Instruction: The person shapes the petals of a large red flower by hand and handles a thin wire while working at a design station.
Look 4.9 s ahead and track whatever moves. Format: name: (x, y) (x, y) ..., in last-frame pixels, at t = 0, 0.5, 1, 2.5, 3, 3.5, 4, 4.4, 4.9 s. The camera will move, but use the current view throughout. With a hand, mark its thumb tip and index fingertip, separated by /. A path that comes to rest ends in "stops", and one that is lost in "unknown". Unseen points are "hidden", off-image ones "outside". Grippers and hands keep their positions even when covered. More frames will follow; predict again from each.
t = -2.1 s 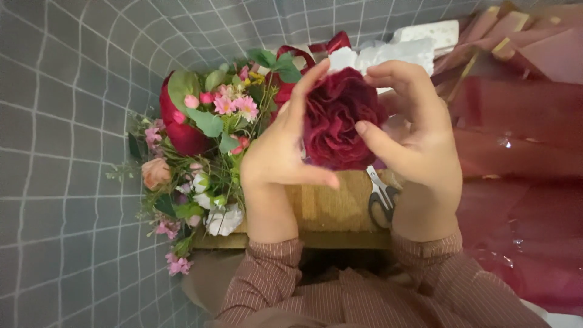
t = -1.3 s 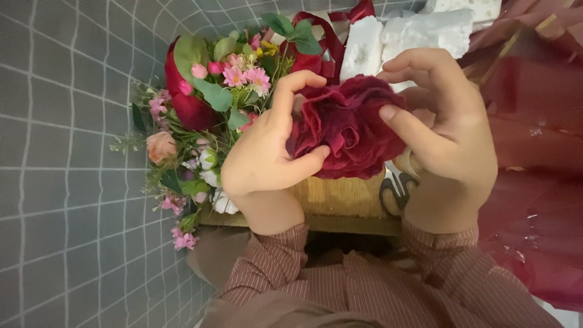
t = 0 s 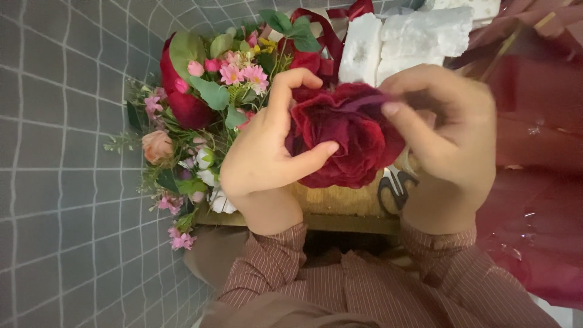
large red rose on a wire stem: (345, 135) (346, 130) (340, 127) (344, 115) (336, 94) (387, 95) (400, 89) (580, 56) outside
left hand: (335, 142)/(317, 84) (325, 139)/(311, 89) (319, 131)/(305, 81) (322, 120)/(304, 70) (313, 104)/(293, 49) (332, 105)/(336, 44) (298, 102)/(290, 32) (298, 65)/(302, 24) (403, 96)/(410, 73)
right hand: (387, 99)/(387, 100) (408, 86)/(405, 98) (396, 111)/(408, 124) (376, 117)/(399, 83) (409, 82)/(392, 50) (355, 59)/(346, 28) (372, 54)/(362, 39) (452, 49)/(444, 32) outside/(577, 11)

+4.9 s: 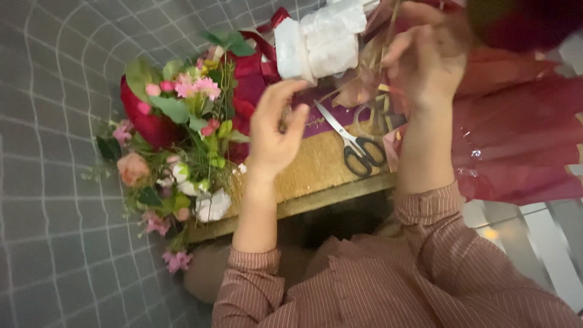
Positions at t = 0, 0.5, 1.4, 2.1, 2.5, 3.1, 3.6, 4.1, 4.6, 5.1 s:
large red rose on a wire stem: (527, 22) (338, 69) (311, 115) (216, 87) (254, 71) (302, 106) (304, 113) (300, 114) (296, 116) (294, 115)
left hand: (304, 103)/(305, 84) (332, 122)/(314, 91) (299, 129)/(261, 102) (209, 90)/(163, 73) (240, 65)/(246, 52) (288, 125)/(286, 91) (277, 117)/(290, 94) (273, 118)/(287, 98) (265, 117)/(282, 98) (263, 118)/(279, 98)
right hand: (419, 28)/(403, 12) (332, 88)/(323, 78) (299, 122)/(292, 116) (285, 143)/(287, 149) (301, 141)/(289, 147) (314, 67)/(298, 82) (327, 70)/(315, 99) (340, 76)/(318, 89) (344, 79)/(319, 92) (351, 72)/(345, 95)

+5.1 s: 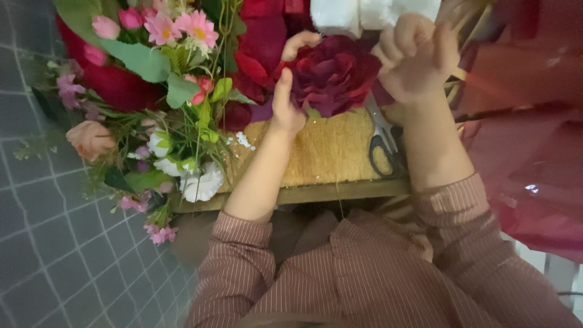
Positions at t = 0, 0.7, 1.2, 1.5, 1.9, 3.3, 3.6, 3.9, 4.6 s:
large red rose on a wire stem: (332, 75) (328, 73) (331, 76) (333, 78) (333, 76) (317, 67) stops
left hand: (286, 72)/(314, 42) (282, 70)/(309, 41) (286, 70)/(315, 42) (287, 70)/(316, 42) (285, 67)/(315, 41) (272, 50)/(309, 34) (279, 48)/(309, 37) (280, 48)/(306, 39) (305, 74)/(289, 43)
right hand: (445, 24)/(413, 54) (420, 56)/(424, 65) (416, 76)/(408, 81) (418, 87)/(401, 92) (392, 101)/(387, 97) (354, 59)/(353, 62) (401, 24)/(401, 31) outside/(445, 11) (396, 8)/(409, 1)

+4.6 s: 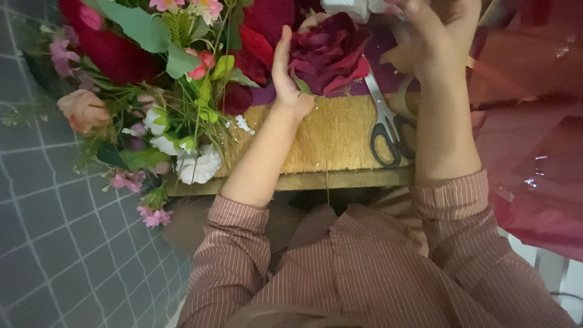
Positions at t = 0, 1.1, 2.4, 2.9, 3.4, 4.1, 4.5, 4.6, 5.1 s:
large red rose on a wire stem: (328, 55) (330, 57) (337, 66) (335, 65) (337, 65) (343, 61) (340, 63) (340, 65) (338, 67)
left hand: (312, 62)/(297, 29) (289, 34)/(323, 22) (302, 33)/(327, 21) (302, 34)/(324, 23) (307, 32)/(327, 23) (314, 30)/(334, 21) (312, 29)/(331, 21) (311, 30)/(330, 22) (307, 32)/(328, 26)
right hand: outside (402, 16)/(406, 66) (343, 70)/(336, 34) (338, 67)/(332, 38) (338, 68)/(333, 38) (345, 58)/(339, 33) (340, 58)/(337, 36) stops

